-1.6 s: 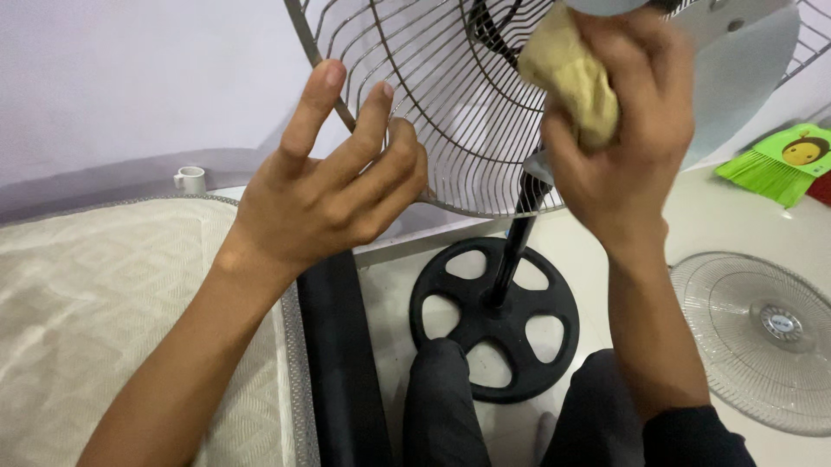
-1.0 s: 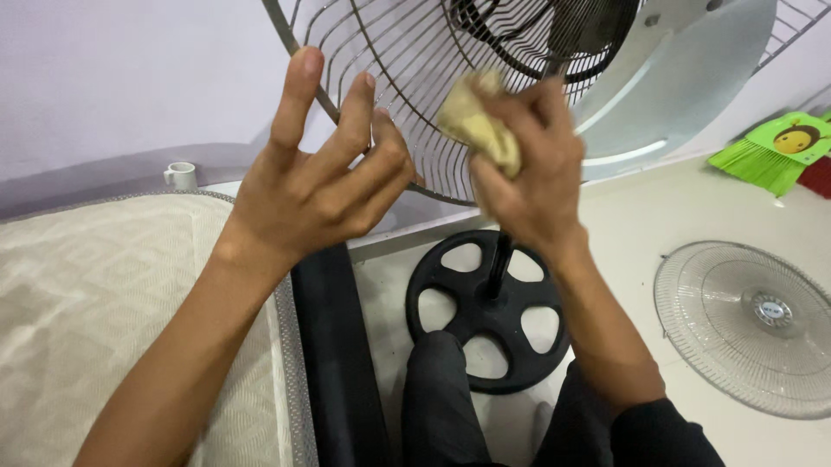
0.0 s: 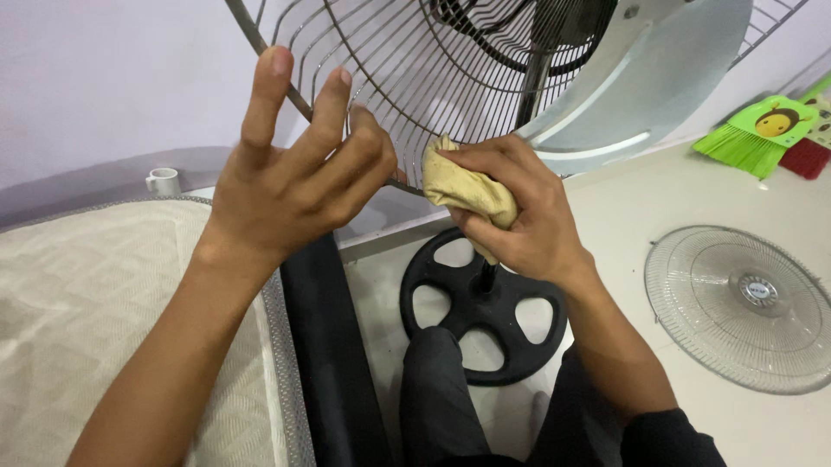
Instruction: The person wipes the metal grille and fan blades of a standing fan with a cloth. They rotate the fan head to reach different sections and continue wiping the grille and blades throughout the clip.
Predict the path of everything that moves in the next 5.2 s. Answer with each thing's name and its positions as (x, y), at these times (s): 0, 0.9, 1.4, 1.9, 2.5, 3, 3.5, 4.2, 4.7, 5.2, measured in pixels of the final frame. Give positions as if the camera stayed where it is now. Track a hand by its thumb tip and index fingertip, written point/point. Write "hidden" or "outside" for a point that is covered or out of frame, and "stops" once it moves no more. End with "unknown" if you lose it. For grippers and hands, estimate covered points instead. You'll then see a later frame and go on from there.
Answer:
yellow cloth: (465, 185) (494, 60) (439, 170) (505, 153) (474, 88) (449, 152) (493, 163) (496, 105) (518, 118) (549, 68)
standing fan head with wire grille and metal blades: (526, 45) (530, 34) (518, 49) (525, 60) (524, 53) (523, 50) (531, 47) (540, 29) (500, 38) (506, 53)
left hand: (375, 146)/(345, 136) (389, 140)/(369, 127) (388, 132)/(364, 134) (382, 134)/(362, 142) (393, 138)/(359, 149) (390, 134)/(364, 144) (396, 135)/(367, 143) (423, 208)/(405, 148) (506, 202)/(475, 131) (467, 158)/(469, 135)
right hand: (456, 214)/(449, 156) (483, 93)/(508, 23) (437, 197)/(432, 142) (488, 173)/(499, 117) (471, 117)/(488, 61) (447, 175)/(455, 127) (481, 187)/(483, 134) (480, 126)/(502, 69) (509, 153)/(527, 86) (534, 92)/(570, 27)

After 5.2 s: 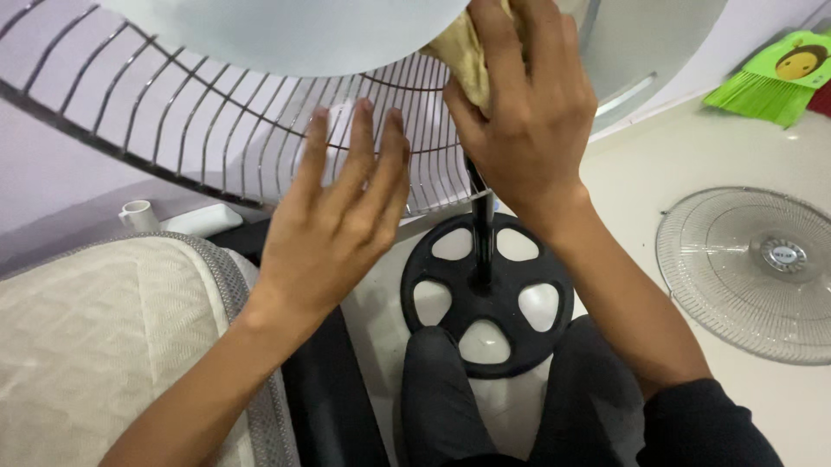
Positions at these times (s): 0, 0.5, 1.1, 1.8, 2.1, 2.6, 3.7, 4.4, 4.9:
yellow cloth: (467, 52) (448, 108) (484, 56) (436, 161) (445, 190) (473, 157) (434, 187) (432, 88) (448, 171)
standing fan head with wire grille and metal blades: (415, 39) (409, 41) (394, 50) (411, 60) (424, 55) (428, 46) (426, 42) (416, 27) (439, 44)
left hand: (390, 169)/(390, 141) (379, 176)/(383, 159) (385, 182)/(382, 154) (383, 184)/(380, 144) (387, 179)/(380, 155) (360, 191)/(374, 163) (342, 185)/(338, 191) (377, 187)/(375, 174) (382, 197)/(384, 180)
right hand: (462, 81)/outside (449, 141)/(452, 73) (486, 77)/(488, 4) (437, 186)/(427, 130) (448, 214)/(440, 162) (458, 185)/(461, 129) (436, 215)/(426, 164) (427, 119)/(433, 51) (446, 199)/(445, 150)

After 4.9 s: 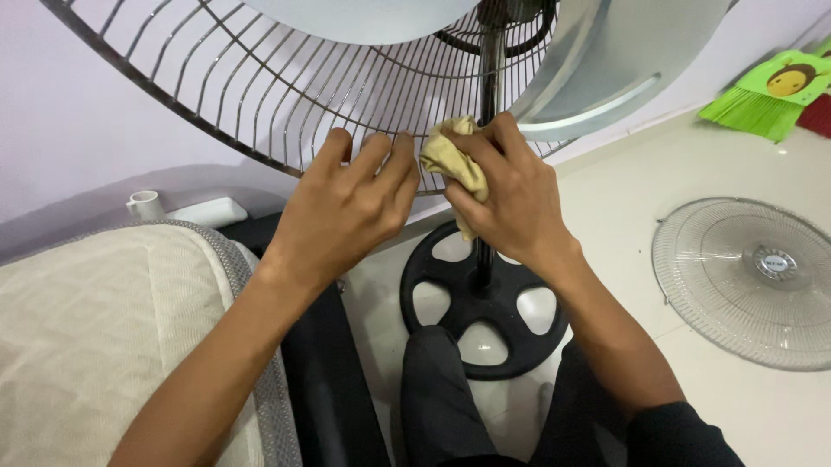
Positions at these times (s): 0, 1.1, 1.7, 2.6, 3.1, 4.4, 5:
yellow cloth: (453, 158) (461, 93) (475, 58) (473, 69) (462, 120) (452, 107) (469, 198)
standing fan head with wire grille and metal blades: (448, 36) (423, 31) (423, 26) (418, 49) (441, 38) (448, 41) (452, 42)
left hand: (391, 180)/(393, 164) (379, 164)/(388, 136) (371, 164)/(377, 140) (383, 154)/(384, 134) (384, 161)/(382, 139) (386, 160)/(379, 146) (384, 158)/(384, 135)
right hand: (450, 186)/(450, 138) (468, 137)/(472, 61) (470, 91)/(489, 14) (481, 95)/(485, 28) (457, 144)/(462, 64) (447, 137)/(452, 69) (471, 221)/(459, 171)

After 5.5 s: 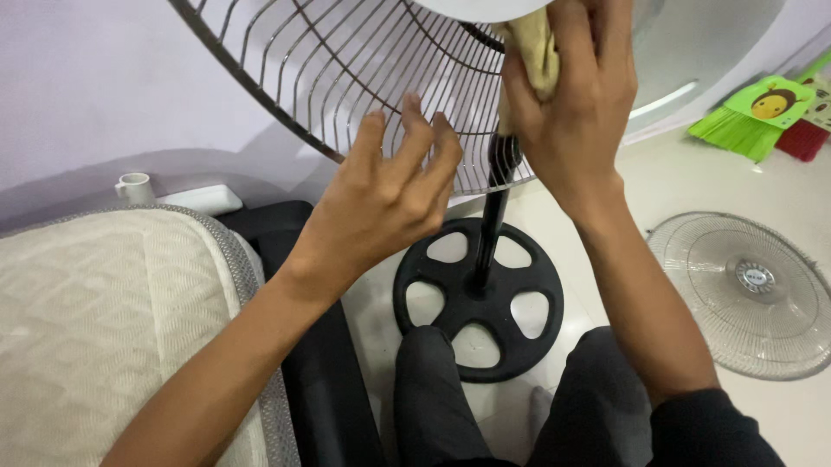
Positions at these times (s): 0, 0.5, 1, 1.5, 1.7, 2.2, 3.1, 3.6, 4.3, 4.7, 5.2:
yellow cloth: (532, 49) (478, 141) (499, 178) (517, 157) (522, 126) (484, 88) (461, 40) (450, 69) (475, 26) (425, 72) (358, 149)
standing fan head with wire grille and metal blades: (487, 32) (496, 30) (517, 1) (548, 4) (557, 11) outside (516, 17) (522, 22) (533, 21) (505, 24) (507, 26)
left hand: (432, 157)/(417, 143) (458, 162)/(441, 145) (477, 222)/(449, 131) outside outside (522, 148)/(471, 33) (462, 79)/(471, 31) (473, 87)/(465, 53) (506, 54)/(512, 4) (434, 105)/(439, 67) (364, 195)/(376, 152)
right hand: (515, 55)/(543, 6) (467, 166)/(477, 106) (473, 191)/(485, 139) (484, 174)/(510, 108) (477, 142)/(528, 75) (468, 196)/(543, 69) (599, 105)/(663, 63) (602, 109)/(666, 69) (567, 148)/(578, 117) (572, 146)/(579, 120) (565, 150)/(569, 127)

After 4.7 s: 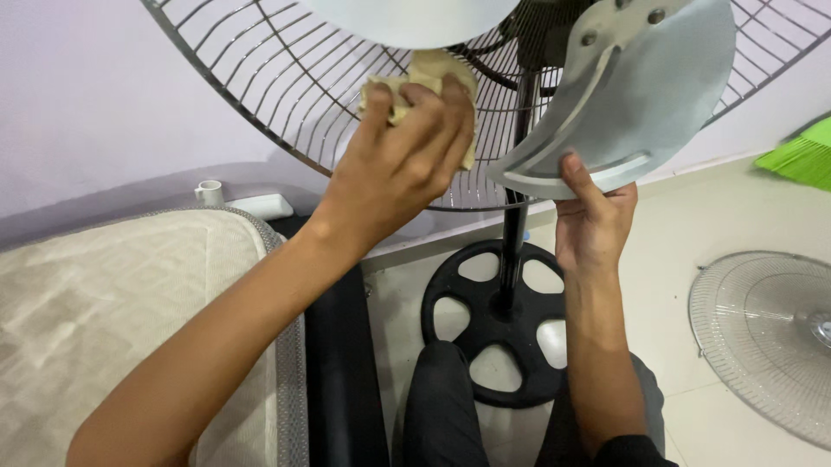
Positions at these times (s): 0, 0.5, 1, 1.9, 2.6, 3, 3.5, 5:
yellow cloth: (428, 91) (370, 154) (456, 90) (431, 102) (402, 159) (423, 230) (456, 71) (421, 153)
standing fan head with wire grille and metal blades: (513, 49) (513, 50) (516, 57) (503, 64) (496, 63) (498, 61) (529, 55) (521, 58)
left hand: (436, 118)/(439, 87) (373, 194)/(385, 157) (463, 120)/(486, 75) (441, 136)/(439, 108) (415, 202)/(413, 176) (403, 245)/(414, 226) (485, 85)/(500, 45) (421, 173)/(448, 135)
right hand: (573, 160)/(585, 137) (565, 163)/(574, 143) (564, 166)/(577, 138) (565, 170)/(576, 143) (562, 167)/(569, 143) (561, 167)/(565, 150) (566, 164)/(573, 145) (539, 169)/(539, 142)

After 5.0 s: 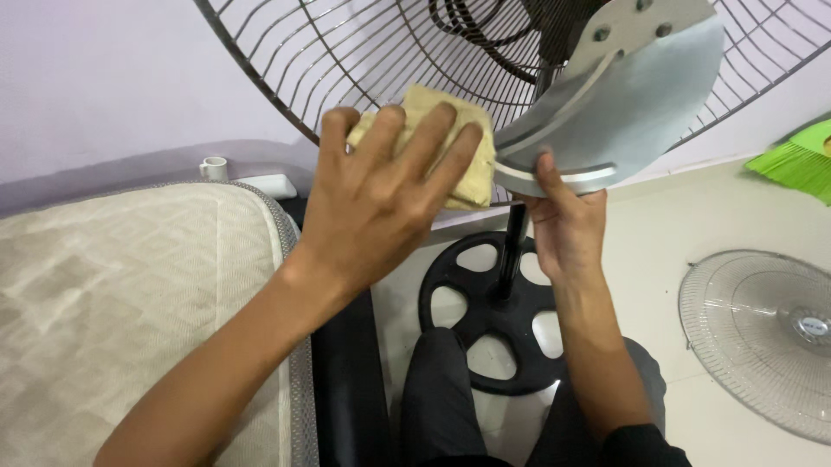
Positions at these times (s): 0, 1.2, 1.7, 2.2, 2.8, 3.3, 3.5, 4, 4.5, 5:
yellow cloth: (435, 140) (483, 89) (551, 90) outside (435, 63) (468, 79) outside (446, 50) (515, 11) (453, 22)
standing fan head with wire grille and metal blades: (532, 49) outside outside outside outside outside outside outside outside outside
left hand: (434, 161)/(464, 122) (460, 217)/(453, 124) (378, 194)/(364, 156) (330, 108)/(327, 42) (355, 127)/(356, 63) (335, 118)/(347, 52) (327, 112)/(344, 53) (339, 115)/(343, 47) (335, 107)/(335, 38) (328, 108)/(327, 40)
right hand: (548, 161)/(548, 135) (449, 175)/(503, 60) (516, 139)/(554, 77) (495, 19)/outside (422, 105)/(442, 46) (449, 125)/(472, 43) (517, 13)/outside (419, 93)/(442, 40) (486, 63)/outside (434, 66)/outside

